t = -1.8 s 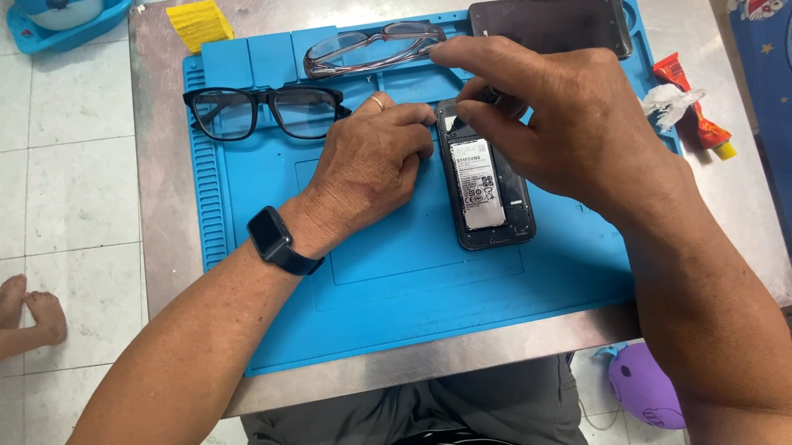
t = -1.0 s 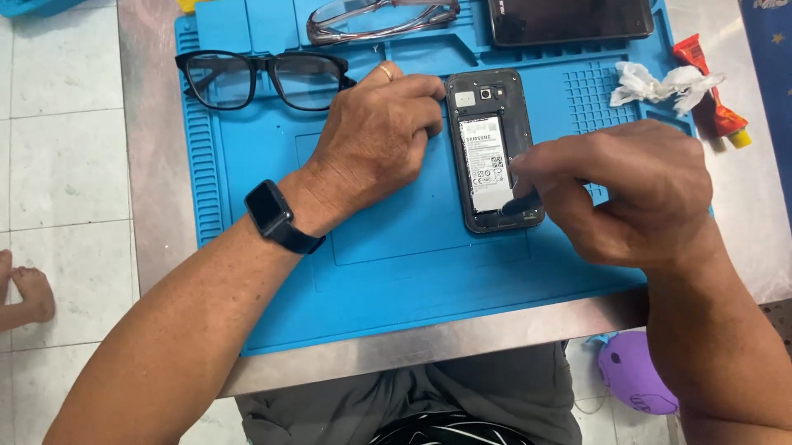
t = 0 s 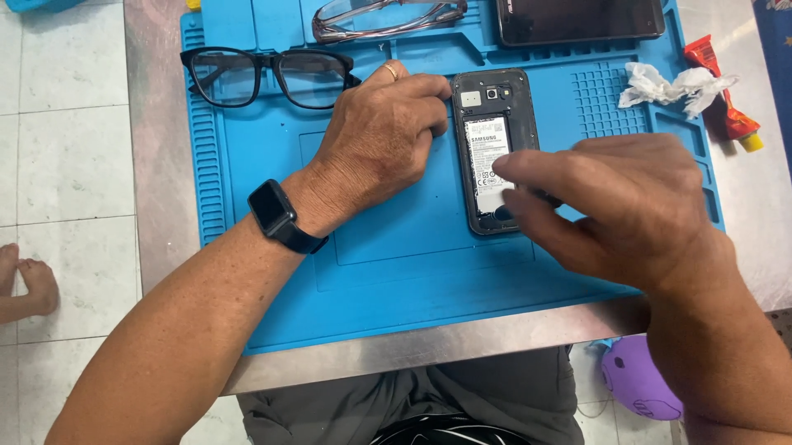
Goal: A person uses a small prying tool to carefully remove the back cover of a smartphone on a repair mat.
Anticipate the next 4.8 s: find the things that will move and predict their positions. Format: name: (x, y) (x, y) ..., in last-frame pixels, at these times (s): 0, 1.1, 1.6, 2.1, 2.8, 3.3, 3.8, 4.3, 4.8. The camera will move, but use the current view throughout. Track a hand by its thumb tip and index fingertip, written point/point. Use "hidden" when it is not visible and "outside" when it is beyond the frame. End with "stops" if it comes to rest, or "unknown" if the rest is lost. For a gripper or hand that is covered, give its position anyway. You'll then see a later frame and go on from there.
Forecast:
black precision screwdriver: (535, 200) (516, 206) (513, 201) (525, 193) (541, 201) (542, 190) (518, 209) (529, 178) (528, 180)
right hand: (514, 178)/(506, 168) (522, 182)/(483, 182) (522, 187)/(481, 180) (487, 179)/(493, 168) (498, 176)/(492, 171) (493, 174)/(500, 157) (525, 197)/(482, 203) (521, 168)/(485, 159) (501, 169)/(490, 143)

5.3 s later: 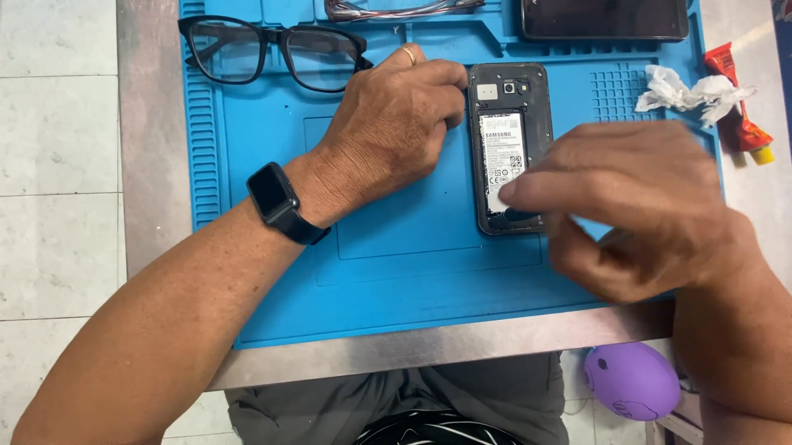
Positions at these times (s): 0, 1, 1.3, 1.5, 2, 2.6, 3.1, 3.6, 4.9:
black precision screwdriver: (540, 215) (548, 207) (511, 216) (541, 199) (544, 208) (549, 210) (546, 215) (545, 215) (592, 202)
right hand: (557, 192)/(510, 196) (518, 181)/(513, 171) (518, 189)/(499, 199) (514, 177)/(508, 171) (537, 198)/(511, 183) (557, 193)/(526, 190) (551, 200)/(522, 194) (538, 189)/(528, 196) (586, 156)/(564, 176)

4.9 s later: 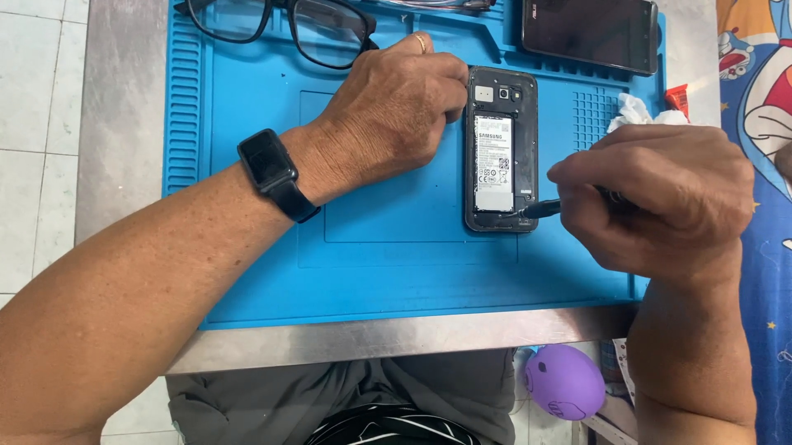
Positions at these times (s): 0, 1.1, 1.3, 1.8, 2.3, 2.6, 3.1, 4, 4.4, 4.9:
black precision screwdriver: (582, 203) (574, 200) (588, 203) (595, 217) (592, 206) (582, 216) (571, 191) (594, 197) (552, 198) (559, 201)
right hand: (581, 160)/(560, 176) (573, 183)/(544, 173) (579, 184)/(588, 177) (584, 191)/(589, 181) (579, 207)/(571, 159) (574, 221)/(530, 177) (539, 183)/(543, 157) (553, 180)/(568, 165) (516, 185)/(556, 182) (577, 178)/(542, 174)

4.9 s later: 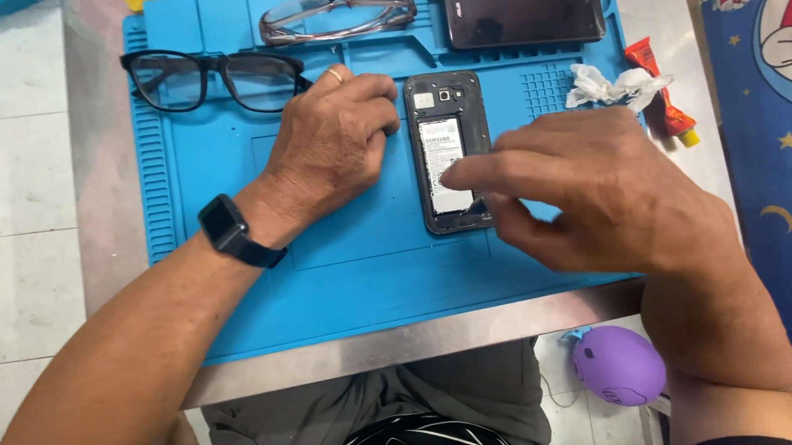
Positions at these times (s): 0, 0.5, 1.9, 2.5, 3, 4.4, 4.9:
black precision screwdriver: (485, 203) (472, 207) (517, 163) (496, 178) (471, 231) (509, 159) (504, 147)
left hand: (365, 124)/(382, 134) (370, 121)/(389, 129) (417, 283)/(432, 300) (378, 220)/(368, 264) (409, 147)/(385, 167) outside unknown
right hand: (501, 176)/(459, 181) (481, 190)/(447, 192) (466, 139)/(470, 121) (473, 161)/(446, 138) (455, 227)/(437, 221) (457, 142)/(466, 117) (456, 140)/(467, 108)

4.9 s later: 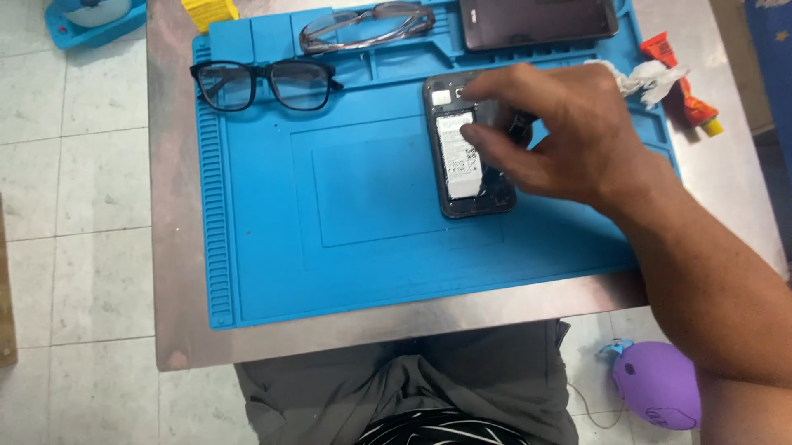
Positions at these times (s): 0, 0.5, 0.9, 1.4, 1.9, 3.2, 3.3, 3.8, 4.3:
black precision screwdriver: (510, 133) (507, 154) (510, 178) (506, 168) (501, 173) (505, 180) (505, 180) (547, 194) (543, 196)
right hand: (466, 130)/(474, 99) (481, 154)/(463, 138) (493, 151)/(465, 163) (494, 175)/(481, 156) (485, 164)/(470, 148) (485, 154)/(485, 124) (503, 144)/(497, 121) (592, 155)/(580, 139) (587, 163)/(573, 149)

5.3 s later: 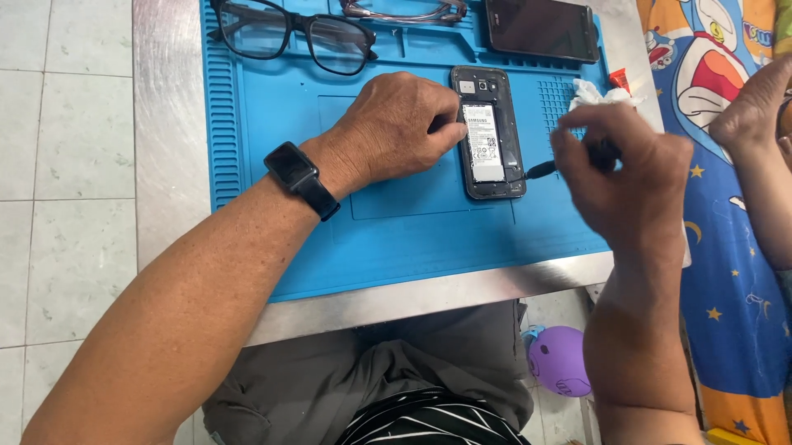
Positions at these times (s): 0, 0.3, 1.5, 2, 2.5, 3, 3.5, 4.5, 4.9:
right hand: (563, 132)/(565, 132) (573, 158)/(560, 138) (561, 136)/(588, 113) (566, 151)/(583, 110) (550, 141)/(567, 115) (556, 140)/(561, 110) (552, 132)/(563, 107) (553, 139)/(578, 103) (570, 156)/(566, 118)

